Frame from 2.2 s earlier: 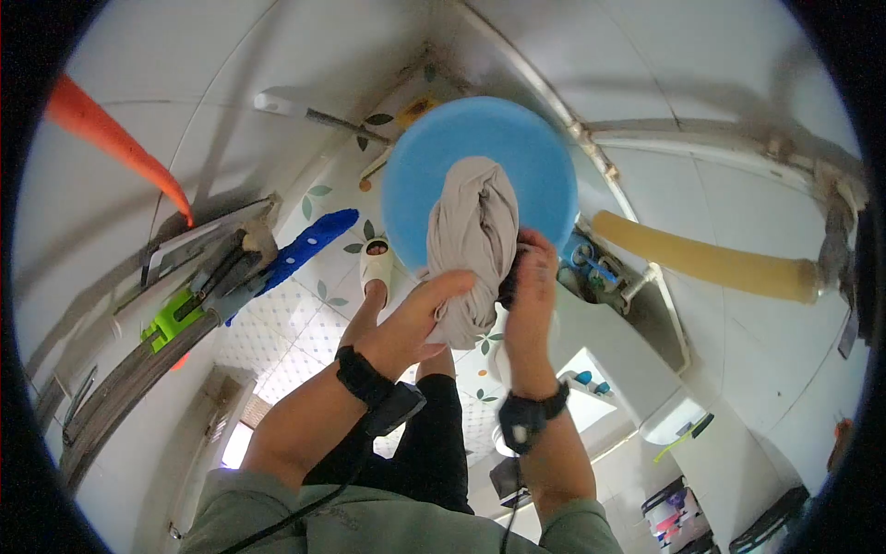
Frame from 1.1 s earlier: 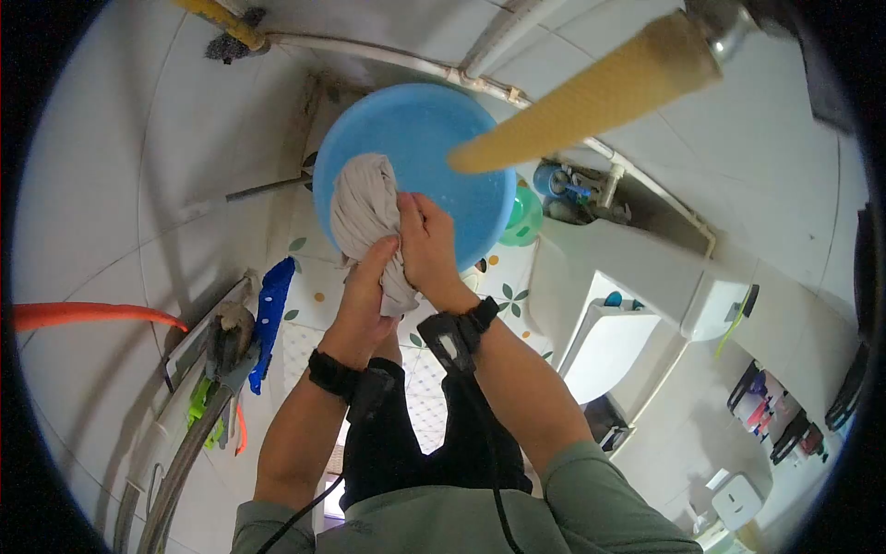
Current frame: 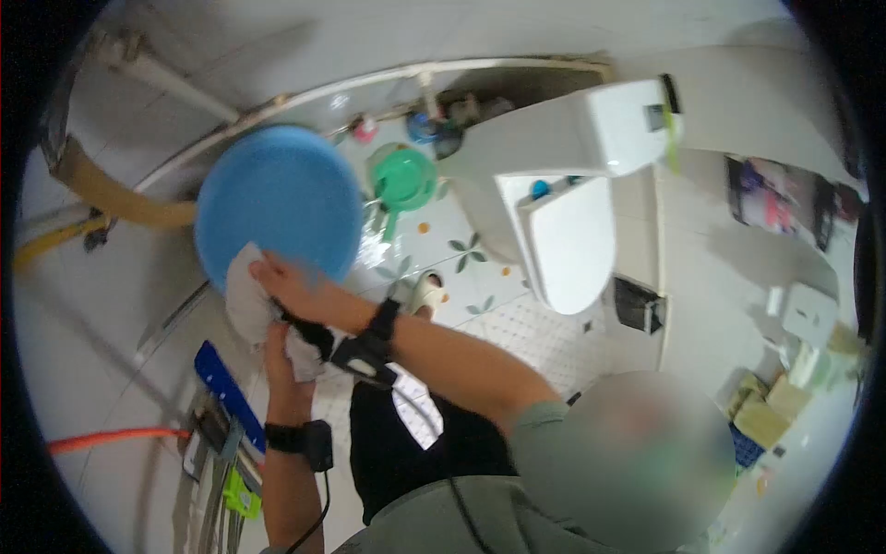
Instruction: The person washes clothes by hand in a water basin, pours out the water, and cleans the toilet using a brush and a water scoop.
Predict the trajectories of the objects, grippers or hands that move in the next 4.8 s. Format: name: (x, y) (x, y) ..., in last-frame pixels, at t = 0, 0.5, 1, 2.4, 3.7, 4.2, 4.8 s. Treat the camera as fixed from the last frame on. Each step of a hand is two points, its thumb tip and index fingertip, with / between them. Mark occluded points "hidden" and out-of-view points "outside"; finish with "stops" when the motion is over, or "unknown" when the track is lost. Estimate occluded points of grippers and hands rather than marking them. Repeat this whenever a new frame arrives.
bundle of beige and black clothes: (271, 310) (327, 333) (313, 338) (259, 423) (384, 449) (413, 444) (342, 458)
green plastic water scoop: (403, 181) (403, 181) (400, 181) (284, 202) (642, 352) (644, 329) (639, 350)
left hand: (280, 321)/(295, 304) (324, 342)/(344, 334) (319, 347)/(340, 346) (262, 447)/(282, 427) (378, 482)/(397, 445) (415, 474)/(422, 439) (340, 487)/(360, 456)
right hand: (258, 266)/(263, 266) (407, 252)/(406, 250) (384, 226)/(385, 222) (312, 250)/(315, 239) (610, 365)/(609, 366) (616, 365)/(612, 364) (602, 399)/(623, 385)

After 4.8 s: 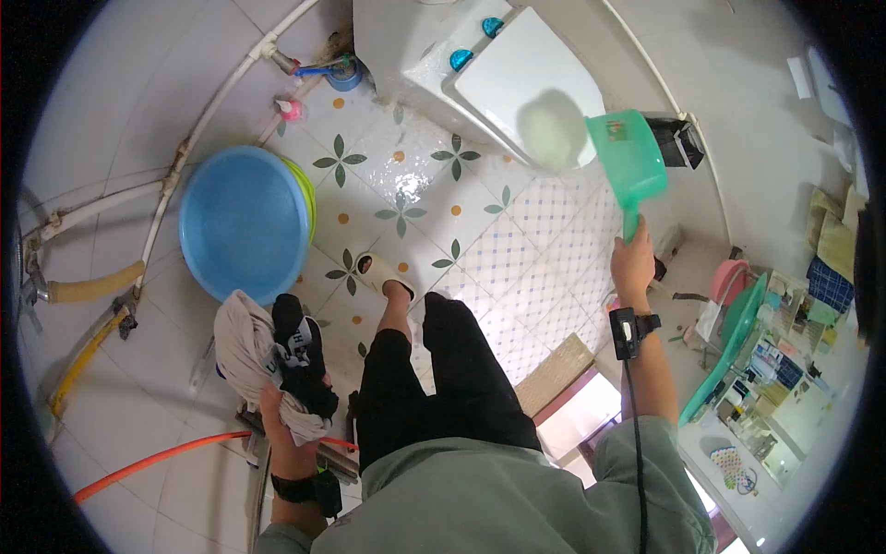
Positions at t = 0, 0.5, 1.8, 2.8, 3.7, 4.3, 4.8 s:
bundle of beige and black clothes: (271, 359) (273, 350) (282, 395) (186, 465) (197, 471) (196, 483) (203, 469)
green plastic water scoop: (627, 159) (371, 141) (223, 206) hidden hidden hidden hidden
left hand: (266, 383)/(301, 359) (270, 376)/(302, 349) (276, 412)/(295, 387) (198, 503)/(212, 443) (208, 508)/(222, 442) (209, 519)/(225, 455) (215, 507)/(232, 441)
right hand: (621, 240)/(642, 216) (414, 233)/(413, 204) (251, 242)/(258, 240) unknown

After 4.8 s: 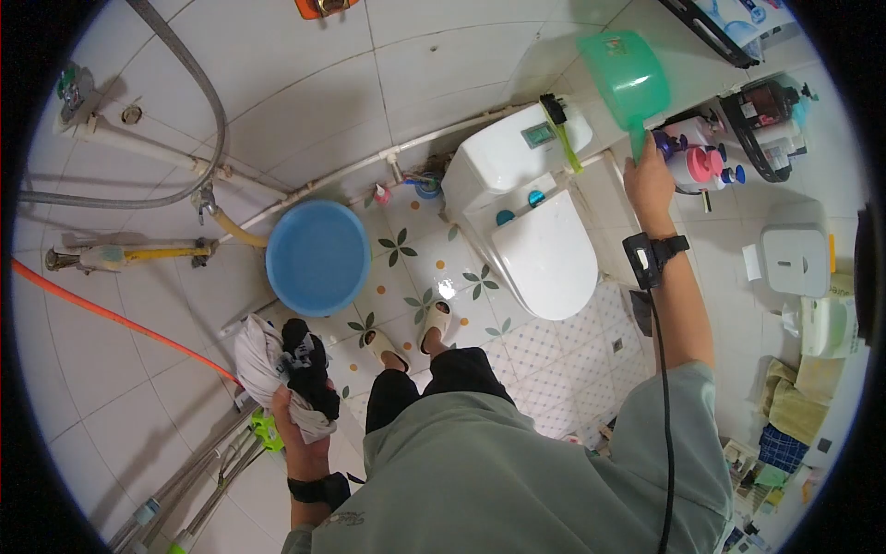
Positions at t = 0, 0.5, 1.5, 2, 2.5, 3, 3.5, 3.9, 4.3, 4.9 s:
bundle of beige and black clothes: (284, 370) (283, 370) (248, 363) (290, 327) (408, 287) (395, 252) (330, 256) (341, 252) (425, 248) (586, 255)
green plastic water scoop: (626, 80) (427, 167) (316, 243) stops
lime green brush with black bristles: (561, 130) (561, 130) (561, 130) (561, 130) (569, 121) (604, 110) (588, 149) (620, 198) (616, 254) (670, 284)
left hand: (279, 387)/(305, 366) (278, 383)/(300, 365) (240, 376)/(264, 365) (283, 341)/(311, 329) (407, 297)/(421, 288) (391, 267)/(411, 264) (320, 267)/(347, 265) (332, 263)/(356, 258) (415, 253)/(439, 252) (582, 269)/(587, 269)
right hand: (630, 157)/(649, 132) (472, 263)/(481, 224) (399, 287)/(404, 276) (577, 177)/(591, 170) (587, 150)/(585, 154) (629, 149)/(630, 134) (611, 177)/(613, 174) (629, 230)/(620, 231) (647, 280)/(644, 284) (700, 318)/(700, 319)

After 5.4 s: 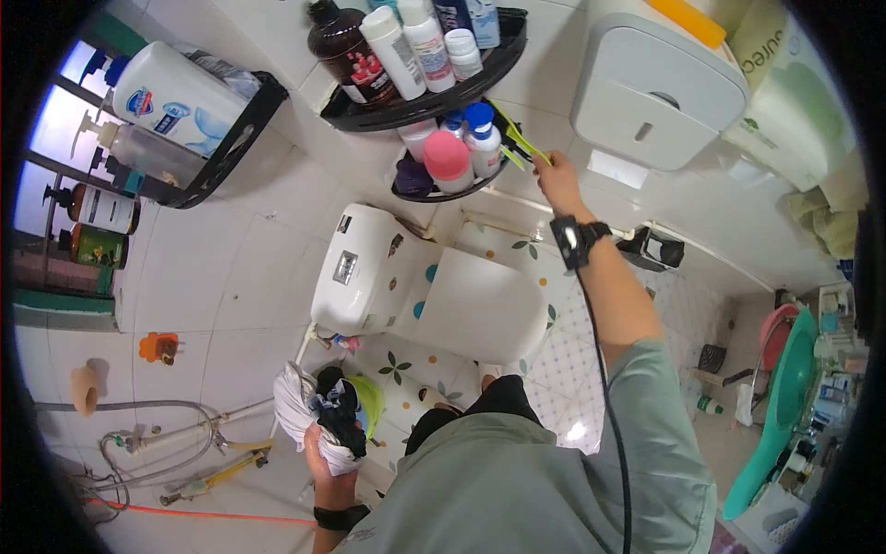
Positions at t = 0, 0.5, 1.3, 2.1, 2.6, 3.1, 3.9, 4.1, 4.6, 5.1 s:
bundle of beige and black clothes: (317, 411) (312, 420) (326, 444) (354, 469) (351, 470) (347, 472) (349, 469) (343, 463) (335, 450) (302, 417)
green plastic water scoop: (311, 415) (311, 415) (311, 415) (319, 366) (326, 366) (319, 363) (319, 361) (324, 370) (337, 350) (367, 229)
lime green brush with black bristles: (514, 133) (546, 140) stops
left hand: (311, 424)/(333, 407) (309, 433)/(332, 417) (333, 447)/(341, 440) (356, 470)/(369, 469) (351, 471)/(365, 470) (350, 474)/(361, 471) (351, 471)/(362, 470) (340, 466)/(358, 463) (330, 456)/(348, 449) (298, 426)/(315, 412)
right hand: (536, 160)/(540, 162) (533, 159)/(543, 138) (381, 356)/(383, 356) (340, 398)/(351, 391) (332, 394)/(343, 388) (333, 388)/(341, 379) (348, 372)/(342, 363) (348, 383)/(347, 377) (364, 369)/(364, 370) (400, 263)/(402, 266)

